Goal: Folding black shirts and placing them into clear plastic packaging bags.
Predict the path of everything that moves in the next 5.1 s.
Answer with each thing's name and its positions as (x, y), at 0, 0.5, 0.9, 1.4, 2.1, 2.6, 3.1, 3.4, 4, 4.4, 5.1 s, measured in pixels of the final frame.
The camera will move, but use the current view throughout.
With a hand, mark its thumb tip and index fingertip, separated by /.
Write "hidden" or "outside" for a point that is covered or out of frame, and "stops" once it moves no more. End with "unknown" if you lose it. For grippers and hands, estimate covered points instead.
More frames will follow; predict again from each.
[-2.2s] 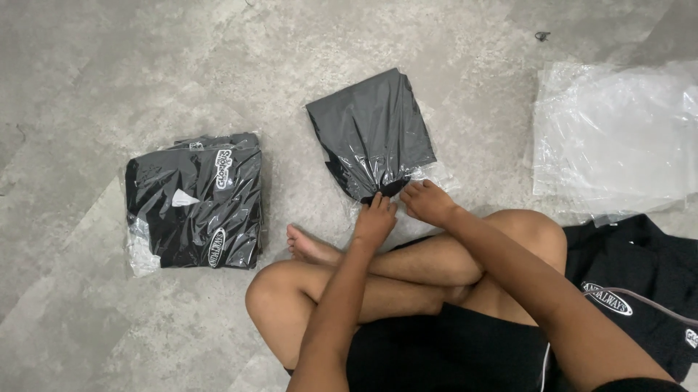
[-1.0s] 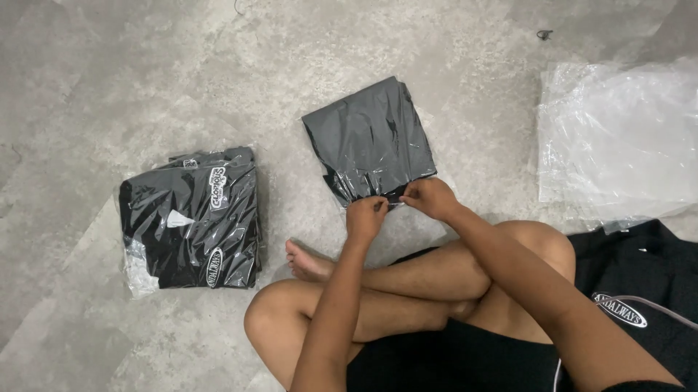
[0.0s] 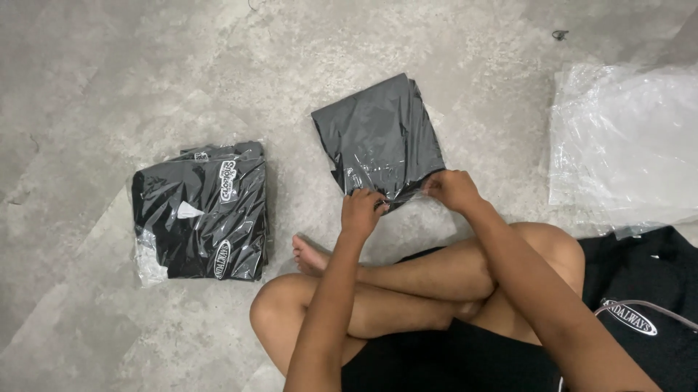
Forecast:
left hand: (385, 206)/(383, 201) (373, 209)/(373, 209) (373, 205)/(371, 206) (386, 211)/(378, 203) (384, 214)/(381, 214) (387, 222)/(384, 222) (376, 213)/(377, 213) (369, 207)/(370, 208) (368, 197)/(347, 194) (369, 199)/(347, 193) (355, 204)/(343, 199)
right hand: (429, 194)/(429, 192) (428, 189)/(431, 188) (423, 188)/(434, 188) (436, 189)/(439, 187) (430, 203)/(431, 196) (420, 215)/(419, 210) (413, 202)/(413, 203) (405, 196)/(418, 193) (422, 181)/(431, 179) (424, 181)/(436, 177) (440, 184)/(441, 183)

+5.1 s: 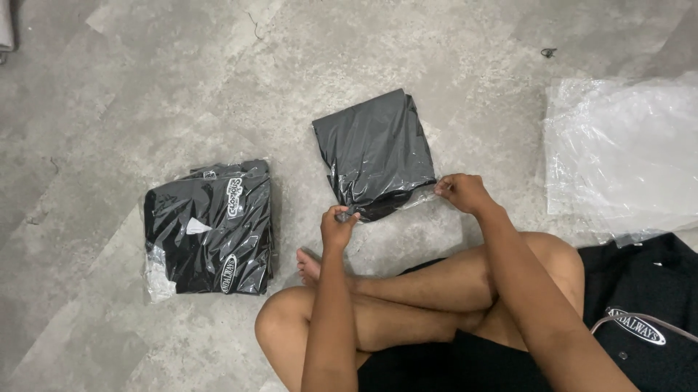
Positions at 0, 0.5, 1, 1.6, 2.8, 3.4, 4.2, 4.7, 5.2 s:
black shirt in clear plastic bag: (374, 154) (375, 151) (377, 148) (378, 153) (381, 155) (384, 164) (386, 159) stops
left hand: (358, 215)/(347, 211) (357, 212)/(350, 211) (359, 210)/(352, 209) (361, 212)/(355, 211) (386, 230)/(390, 219) (394, 221)/(389, 225) (393, 212)/(391, 214) (400, 206)/(400, 203) (408, 210)/(404, 210)
right hand: (439, 194)/(440, 193) (435, 183)/(440, 181) (438, 181)/(443, 181) (444, 180)/(450, 179) (416, 226)/(415, 211) (413, 219)/(416, 219) (413, 209)/(421, 208) (417, 203)/(430, 203) (437, 189)/(441, 183)

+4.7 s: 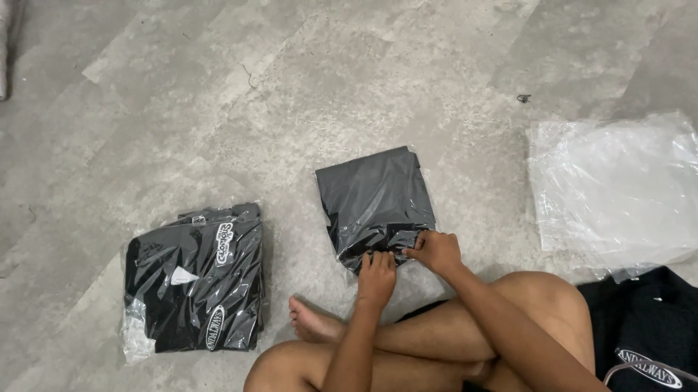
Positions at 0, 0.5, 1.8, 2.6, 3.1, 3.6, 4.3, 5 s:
black shirt in clear plastic bag: (376, 207) (377, 210) (369, 207) (387, 216) (440, 219) (406, 250) (399, 251) (387, 229)
left hand: (391, 258)/(391, 255) (399, 261)/(395, 261) (388, 265)/(382, 254) (391, 268)/(390, 274) (401, 252)/(396, 270) (346, 240)/(345, 253) (335, 252)/(325, 251) (386, 257)/(362, 233)
right hand: (408, 255)/(421, 255) (427, 242)/(430, 235) (419, 248)/(420, 231) (410, 256)/(420, 256) (473, 207)/(470, 212) (437, 227)/(448, 234) (430, 233)/(450, 222) (415, 238)/(416, 209)

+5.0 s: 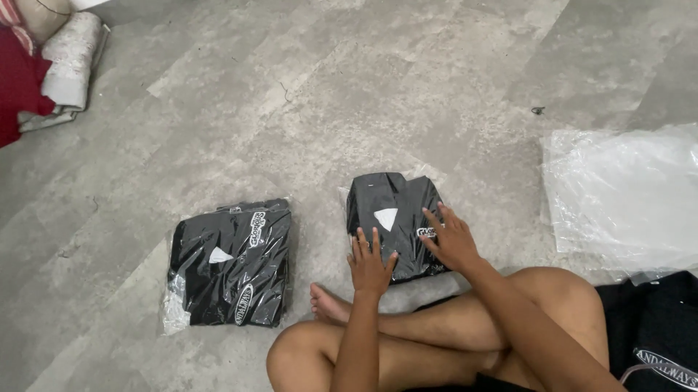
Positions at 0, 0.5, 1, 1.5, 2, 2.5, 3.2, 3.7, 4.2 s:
black shirt in clear plastic bag: (397, 226) (398, 237) (396, 245) (289, 253) outside outside (191, 391) outside (203, 371)
left hand: (395, 252)/(374, 230) (378, 245)/(374, 252) (363, 250)/(361, 251) (274, 276)/(269, 261) outside outside (267, 346)/(237, 344) (251, 352)/(224, 351) (344, 304)/(339, 291)
right hand: (423, 235)/(425, 209) (420, 245)/(427, 236) (438, 248)/(448, 228) (379, 225)/(372, 202) (192, 368)/(161, 355) (232, 361)/(220, 340) (224, 302)/(215, 262) (263, 260)/(248, 231) unknown

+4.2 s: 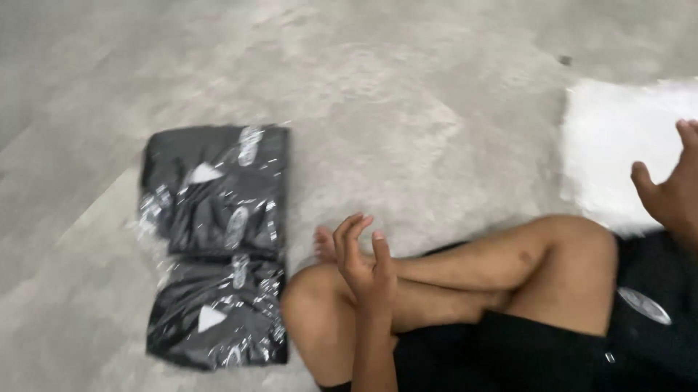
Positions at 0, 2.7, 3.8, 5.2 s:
folded black collared shirt: hidden outside outside (594, 185)
left hand: (382, 237)/(375, 222) outside outside (552, 223)/(529, 187)

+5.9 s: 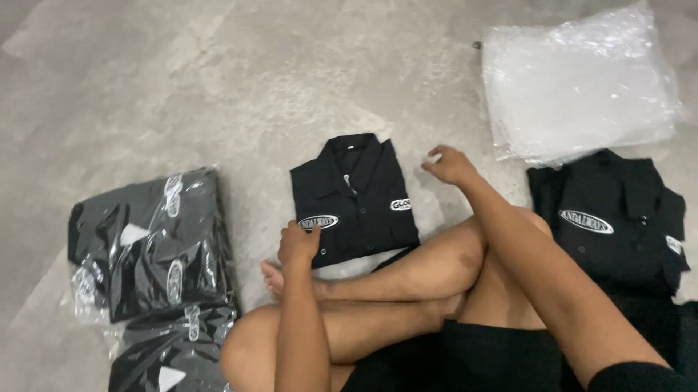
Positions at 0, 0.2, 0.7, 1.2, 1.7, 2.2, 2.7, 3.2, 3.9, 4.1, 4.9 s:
clear plastic packaging bag: hidden hidden hidden hidden hidden hidden hidden (588, 83) (368, 134) (324, 171) (307, 185)
left hand: (318, 227)/(298, 226) (331, 224)/(312, 219) (391, 230)/(387, 220) (386, 229)/(381, 221) (380, 226)/(375, 219) (379, 218)/(373, 212) (373, 216)/(367, 212) (377, 214)/(371, 209) (298, 200)/(292, 195) (251, 201)/(246, 199) (264, 208)/(266, 209)
right hand: (425, 168)/(434, 159) (492, 140)/(507, 125) (461, 235)/(467, 236) (517, 226)/(505, 220) (500, 181)/(497, 181) (517, 132)/(504, 126) (518, 124)/(531, 106) (514, 124)/(546, 114) (379, 205)/(377, 202) (374, 230)/(371, 229) (386, 196)/(387, 174)

